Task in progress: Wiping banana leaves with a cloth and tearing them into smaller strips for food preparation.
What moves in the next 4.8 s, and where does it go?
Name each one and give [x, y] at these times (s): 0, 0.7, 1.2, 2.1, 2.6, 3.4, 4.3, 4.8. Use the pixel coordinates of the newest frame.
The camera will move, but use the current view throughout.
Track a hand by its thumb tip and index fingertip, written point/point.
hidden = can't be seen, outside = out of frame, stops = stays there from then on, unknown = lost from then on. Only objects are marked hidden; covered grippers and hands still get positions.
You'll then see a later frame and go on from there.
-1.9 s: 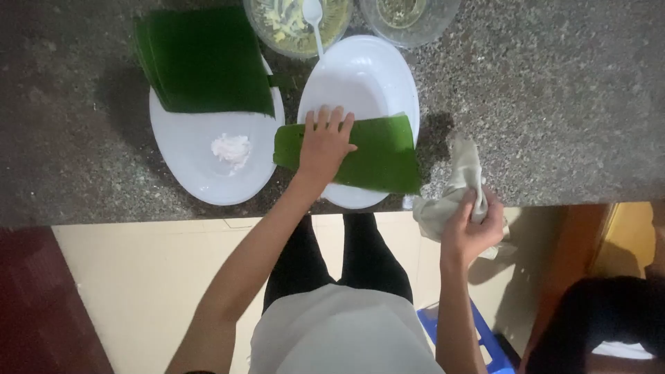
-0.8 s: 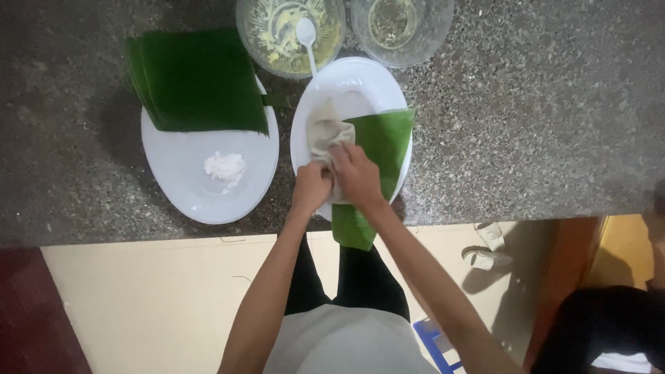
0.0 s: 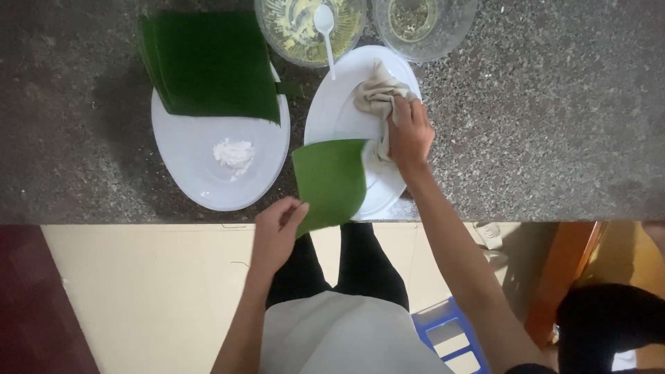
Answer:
tapered banana leaf piece: [330, 184] [364, 124] [366, 113] [459, 163] [385, 168] [381, 167] [347, 162] [347, 168]
off-white wiping cloth: [382, 102] [405, 176] [360, 148] [474, 220] [470, 218] [416, 186] [348, 110] [344, 109]
left hand: [306, 205]/[305, 216] [334, 128]/[334, 133] [338, 141]/[337, 130] [384, 174]/[404, 178] [362, 190]/[356, 190] [363, 148]/[329, 125] [332, 118]/[331, 106] [342, 129]/[337, 117]
right hand: [394, 105]/[397, 100] [404, 172]/[414, 169] [358, 162]/[364, 166] [496, 221]/[502, 221] [489, 216]/[493, 218] [395, 206]/[395, 173] [348, 142]/[345, 127] [354, 109]/[342, 90]

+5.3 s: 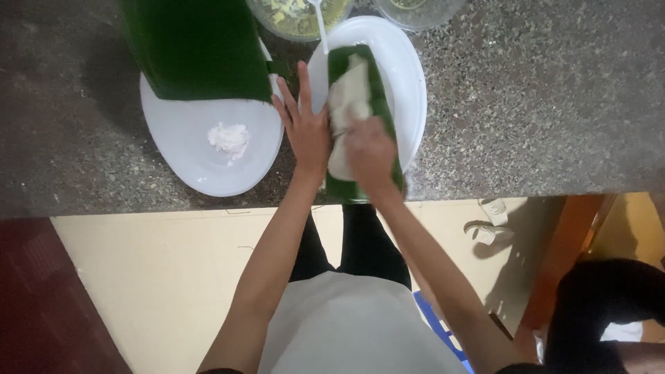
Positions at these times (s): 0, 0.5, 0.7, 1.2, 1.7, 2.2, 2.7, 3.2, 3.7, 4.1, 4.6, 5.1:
tapered banana leaf piece: [359, 125] [360, 124] [353, 119] [361, 122] [363, 128] [374, 145] [390, 170] [389, 210] [369, 222] [289, 162] [177, 73] [206, 48]
off-white wiping cloth: [350, 112] [401, 128] [388, 133] [401, 156] [423, 202] [413, 217] [432, 255] [466, 288] [460, 274] [451, 241] [448, 240] [461, 257]
left hand: [339, 96]/[339, 74] [350, 108]/[336, 79] [350, 104]/[334, 77] [348, 110]/[337, 83] [343, 157]/[335, 162] [338, 184]/[329, 193] [347, 171]/[350, 174] [357, 177]/[344, 153] [348, 260]/[313, 241] [260, 176]/[236, 164] [120, 74]/[107, 76] [153, 24]/[135, 17]
right hand: [355, 122]/[359, 123] [404, 145]/[415, 126] [382, 154]/[383, 138] [408, 184]/[405, 171] [406, 189]/[419, 176] [406, 196]/[419, 183] [414, 247]/[420, 233] [440, 277]/[442, 273] [437, 270]/[439, 265] [431, 236]/[438, 225] [443, 224]/[447, 215] [453, 239]/[458, 228]

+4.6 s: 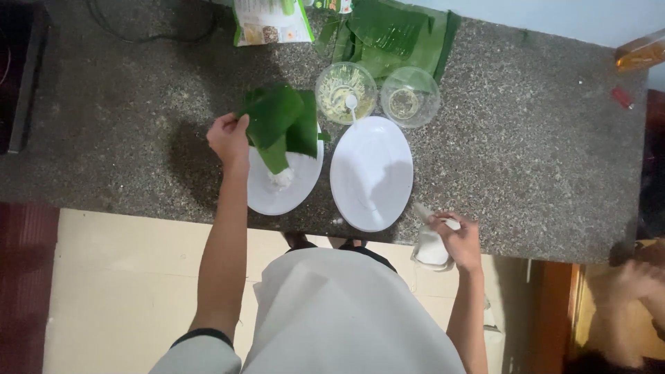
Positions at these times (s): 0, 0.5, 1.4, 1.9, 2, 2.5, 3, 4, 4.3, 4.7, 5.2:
tapered banana leaf piece: [272, 123] [284, 120] [281, 113] stops
off-white wiping cloth: [433, 242] [446, 262] [428, 234] [437, 208] [451, 182] [485, 48] stops
left hand: [246, 115]/[236, 116] [261, 100]/[251, 96] [291, 151]/[288, 144] [298, 163]/[299, 161] [304, 167]/[303, 164] [327, 174]/[326, 166] [355, 135]/[383, 145] [323, 141]/[361, 134] [406, 208]/[420, 182] [336, 175]/[330, 157] [268, 196]/[266, 199]
right hand: [429, 221]/[432, 218] [436, 232]/[440, 228] [434, 219]/[439, 211] [442, 194]/[447, 181] [457, 170]/[463, 161] [451, 102]/[471, 84] [372, 179]/[377, 152] [380, 181]/[381, 155] [363, 192]/[358, 181] [393, 184]/[390, 173] [399, 204]/[404, 205]

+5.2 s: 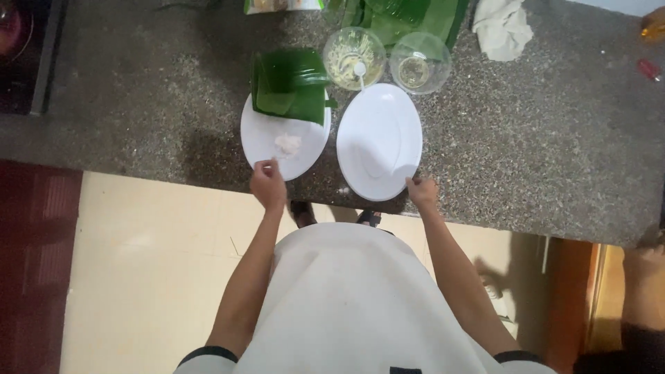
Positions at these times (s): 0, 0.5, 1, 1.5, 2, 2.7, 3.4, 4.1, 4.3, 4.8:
tapered banana leaf piece: [289, 79] [289, 79] [277, 70] [283, 77] [314, 84] [361, 81] [360, 102] [367, 112] [360, 106] [347, 103]
left hand: [275, 161]/[273, 165] [267, 154]/[257, 150] [242, 150]/[235, 142] [222, 139]/[214, 129] [307, 31]/[313, 15] [400, 42]/[404, 45] [401, 63]/[405, 65] [413, 86]/[410, 90] [408, 85]/[401, 94] [401, 82]/[388, 88]
right hand: [408, 179]/[413, 180] [404, 162]/[432, 167] [255, 80]/[262, 53] [273, 66]/[271, 72] [309, 30]/[310, 28] [449, 24]/[441, 19] [477, 102]/[478, 77] [426, 96]/[418, 85] [413, 93]/[410, 89] [399, 91]/[400, 91]

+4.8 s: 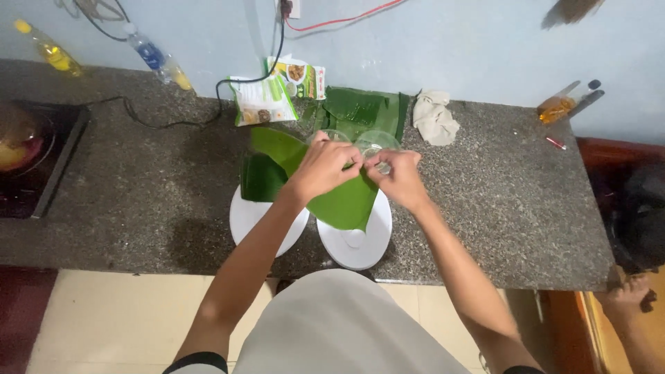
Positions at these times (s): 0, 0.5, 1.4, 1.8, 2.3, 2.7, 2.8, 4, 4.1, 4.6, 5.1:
tapered banana leaf piece: [324, 185] [313, 186] [322, 188] [318, 183] [314, 169] [315, 162] [315, 162] [334, 165] [321, 148] [313, 167] [332, 163]
narrow banana leaf strip: hidden hidden hidden hidden hidden hidden hidden [384, 172] [381, 171] [353, 213] [353, 213]
left hand: [363, 165]/[354, 170] [351, 163]/[349, 163] [357, 166]/[350, 164] [356, 165]/[348, 165] [349, 154]/[345, 156] [352, 152]/[347, 152] [353, 153]/[347, 153] [343, 122]/[344, 129] [330, 109]/[333, 114] [335, 129]/[334, 131] [345, 132]/[344, 135]
right hand: [364, 172]/[365, 172] [356, 167]/[355, 167] [359, 164]/[355, 164] [358, 160]/[355, 162] [354, 150]/[354, 154] [356, 145]/[353, 147] [356, 146]/[353, 148] [372, 151]/[380, 164] [379, 161]/[383, 174] [368, 157]/[365, 155] [360, 136]/[360, 136]

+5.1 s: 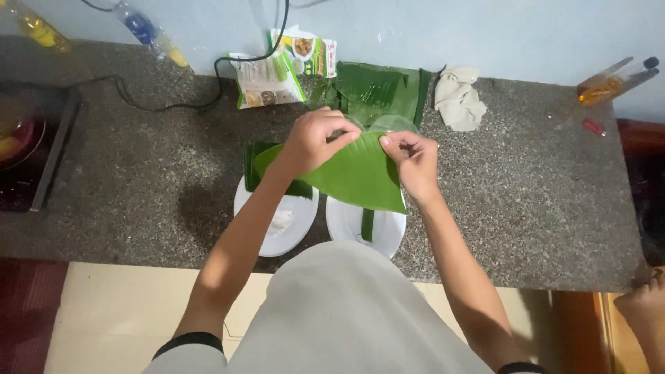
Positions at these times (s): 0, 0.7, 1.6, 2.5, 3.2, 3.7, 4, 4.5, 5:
tapered banana leaf piece: [343, 169] [330, 161] [335, 181] [317, 165] [327, 171] [343, 166] [345, 166] [342, 162] [349, 169]
narrow banana leaf strip: hidden hidden hidden [379, 176] [370, 214] stops
left hand: [359, 133]/[358, 137] [357, 134]/[352, 139] [351, 146]/[359, 139] [338, 126]/[343, 132] [359, 132]/[359, 133] [359, 131]/[358, 133] [361, 133]/[361, 136] [361, 139]/[362, 143] [358, 147]/[363, 143]
right hand: [377, 138]/[377, 137] [367, 138]/[362, 144] [370, 144]/[371, 152] [394, 150]/[393, 158] [358, 149]/[355, 148] [381, 140]/[377, 140] [383, 143]/[379, 143] [366, 142]/[370, 150] [367, 144]/[368, 144]

